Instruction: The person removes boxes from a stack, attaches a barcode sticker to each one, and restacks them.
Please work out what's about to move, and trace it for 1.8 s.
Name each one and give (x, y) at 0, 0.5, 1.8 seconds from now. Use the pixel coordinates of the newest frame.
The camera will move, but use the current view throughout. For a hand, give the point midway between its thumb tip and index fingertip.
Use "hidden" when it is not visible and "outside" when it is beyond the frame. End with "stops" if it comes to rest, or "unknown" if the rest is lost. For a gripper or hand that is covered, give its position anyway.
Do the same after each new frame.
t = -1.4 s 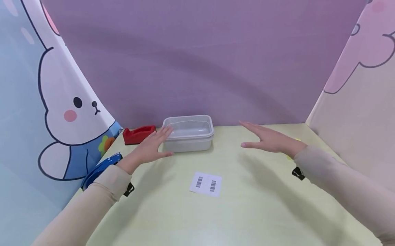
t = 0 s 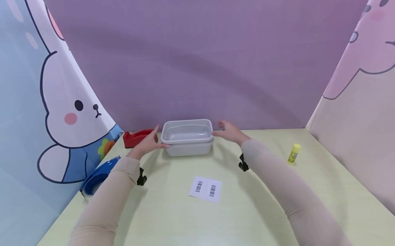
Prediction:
right hand: (214, 127) (207, 132) (213, 124)

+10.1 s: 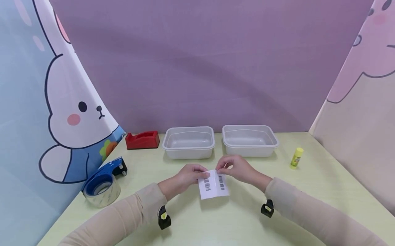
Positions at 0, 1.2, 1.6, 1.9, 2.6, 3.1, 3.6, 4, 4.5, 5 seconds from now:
barcode sticker: (222, 182) (220, 180) (218, 175) (217, 170) (208, 163) (197, 161) (191, 159) (189, 158) stops
barcode sticker: (207, 184) (203, 189) (201, 196) stops
white sticker backing sheet: (214, 185) (210, 189) (209, 198) stops
left hand: (208, 174) (205, 180) (203, 187) (203, 191) (201, 169) (190, 163) (184, 161) (181, 159) (180, 156) (180, 155)
right hand: (215, 172) (219, 168) (221, 164) (221, 161) (215, 158) (205, 160) (198, 161) (195, 159) (194, 156) (194, 155)

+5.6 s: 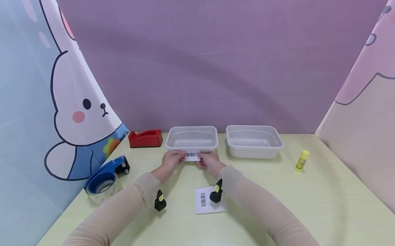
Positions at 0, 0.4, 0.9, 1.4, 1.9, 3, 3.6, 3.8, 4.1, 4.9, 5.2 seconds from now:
left hand: (182, 155) (181, 156) (183, 158) (186, 154) (186, 158) (194, 156) (191, 155) (188, 155) (187, 155) (184, 156) (183, 156)

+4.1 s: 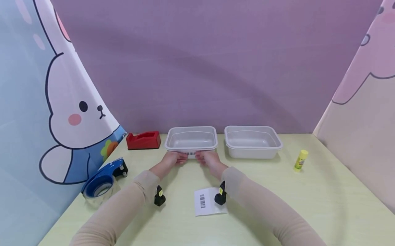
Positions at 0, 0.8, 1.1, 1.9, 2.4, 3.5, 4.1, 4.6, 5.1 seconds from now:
left hand: (185, 156) (183, 157) (182, 157) (184, 166) (198, 190) (200, 193) (204, 188) (205, 183) (207, 186)
right hand: (196, 155) (200, 155) (200, 157) (206, 163) (208, 176) (208, 191) (208, 188) stops

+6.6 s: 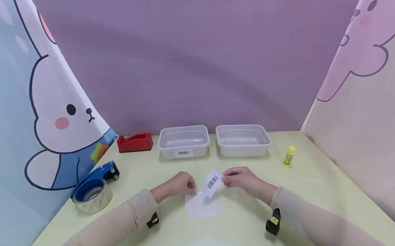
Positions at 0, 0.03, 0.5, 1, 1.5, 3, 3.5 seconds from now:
barcode sticker: (212, 182) (214, 181) (226, 170) (236, 163) (242, 159) (244, 152) (246, 152)
left hand: (193, 194) (193, 194) (195, 188) (224, 167) (231, 160) (234, 153) (239, 154)
right hand: (221, 179) (222, 178) (235, 174) (243, 168) (249, 165) (250, 154) (250, 154)

